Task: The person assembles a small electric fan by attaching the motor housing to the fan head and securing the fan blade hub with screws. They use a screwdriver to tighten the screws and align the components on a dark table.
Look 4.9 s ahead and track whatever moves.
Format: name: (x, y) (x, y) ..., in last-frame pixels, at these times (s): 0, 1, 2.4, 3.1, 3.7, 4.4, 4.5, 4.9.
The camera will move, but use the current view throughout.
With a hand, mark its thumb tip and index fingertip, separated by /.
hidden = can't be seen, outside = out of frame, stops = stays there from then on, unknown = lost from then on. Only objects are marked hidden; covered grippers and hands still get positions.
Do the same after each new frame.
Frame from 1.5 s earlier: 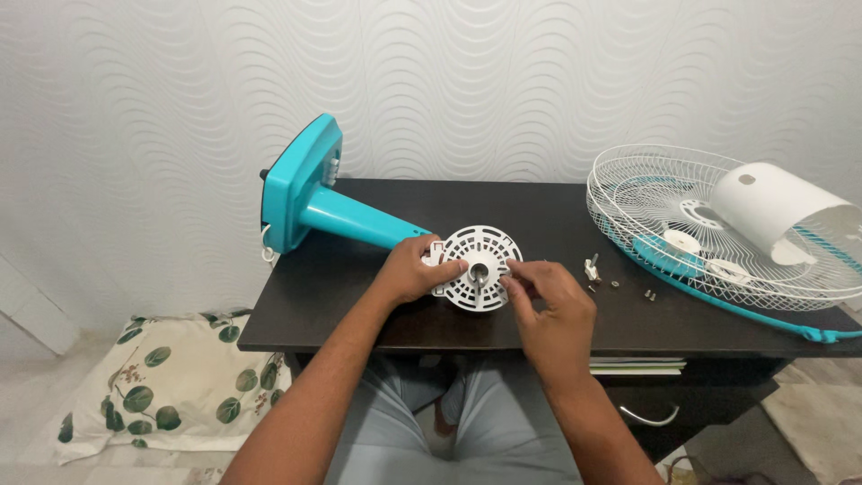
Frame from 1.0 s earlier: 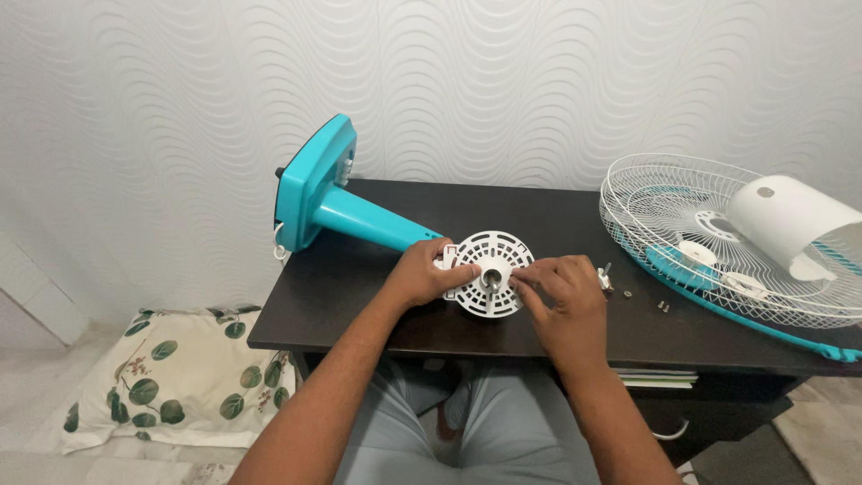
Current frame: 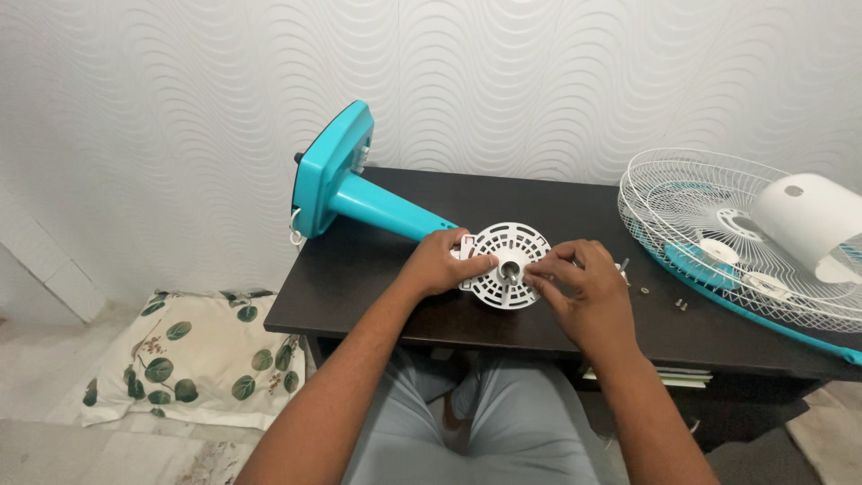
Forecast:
right hand: (529, 281)/(533, 268) (527, 276)/(536, 263) (530, 279)/(538, 268) (535, 284)/(540, 271) (528, 280)/(542, 264) (529, 277)/(554, 247) (529, 276)/(551, 248) (530, 278)/(540, 263)

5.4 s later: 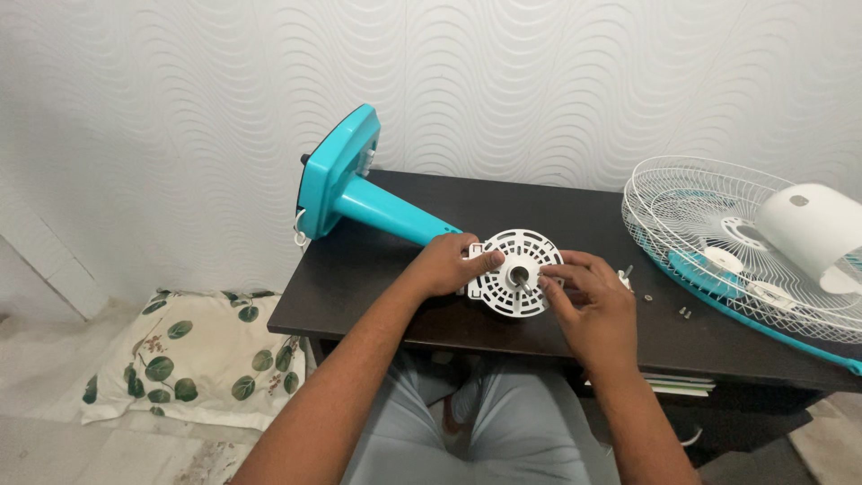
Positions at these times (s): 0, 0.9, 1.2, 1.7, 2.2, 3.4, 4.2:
left hand: (504, 258)/(477, 263) (504, 261)/(477, 264) (487, 231)/(472, 265) (471, 216)/(473, 270) stops
right hand: (542, 281)/(546, 267) (539, 285)/(555, 266) (540, 292)/(559, 274) (541, 299)/(559, 280) (538, 291)/(557, 271) (541, 293)/(548, 277) (538, 289)/(549, 274)

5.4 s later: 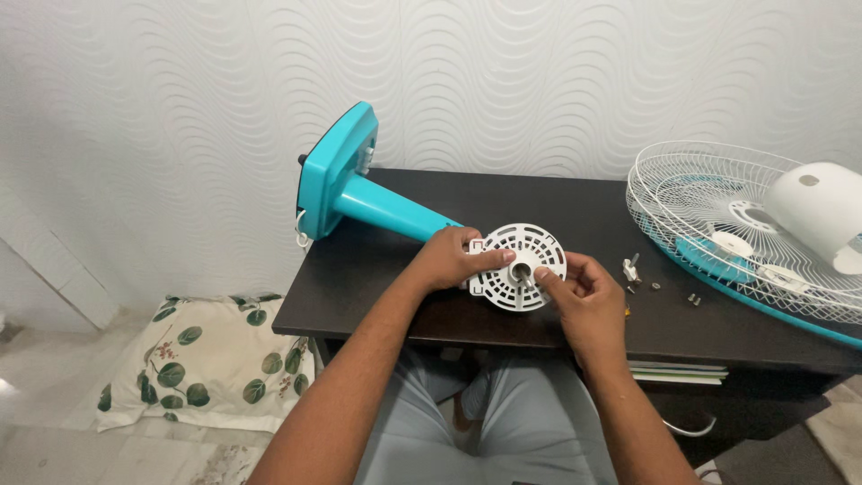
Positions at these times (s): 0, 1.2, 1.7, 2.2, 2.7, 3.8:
yellow-handled screwdriver: (625, 309) (601, 281) (593, 290) (571, 296) stops
right hand: (540, 271)/(550, 258) (616, 288)/(620, 280) (589, 297)/(603, 283) (568, 302)/(575, 286) (560, 294)/(576, 302) (582, 296)/(585, 306)

